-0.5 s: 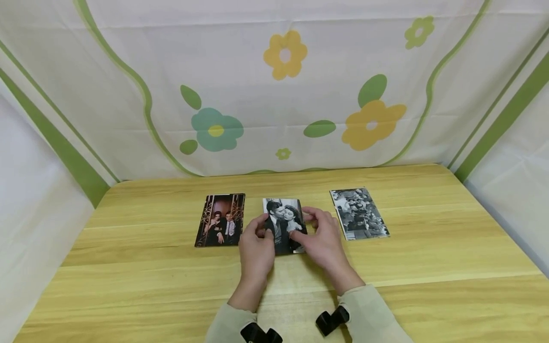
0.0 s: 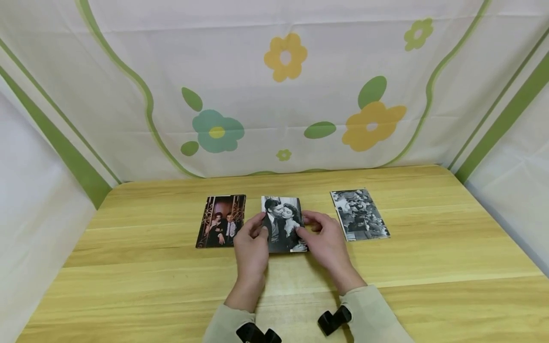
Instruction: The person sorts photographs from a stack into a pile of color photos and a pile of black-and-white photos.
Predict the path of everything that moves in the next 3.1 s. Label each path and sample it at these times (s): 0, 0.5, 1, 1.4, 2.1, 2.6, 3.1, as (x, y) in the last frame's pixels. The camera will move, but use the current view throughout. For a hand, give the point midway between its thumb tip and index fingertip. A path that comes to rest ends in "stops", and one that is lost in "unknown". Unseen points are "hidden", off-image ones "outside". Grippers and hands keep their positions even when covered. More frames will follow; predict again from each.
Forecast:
black-and-white photo of a couple: (284, 224) (281, 211) (279, 206) (291, 210) (346, 201) (358, 206) (359, 214)
left hand: (266, 222) (260, 212) (258, 208) (272, 211) (328, 202) (346, 211) (352, 224)
right hand: (300, 222) (300, 215) (300, 212) (312, 209) (370, 200) (384, 206) (382, 214)

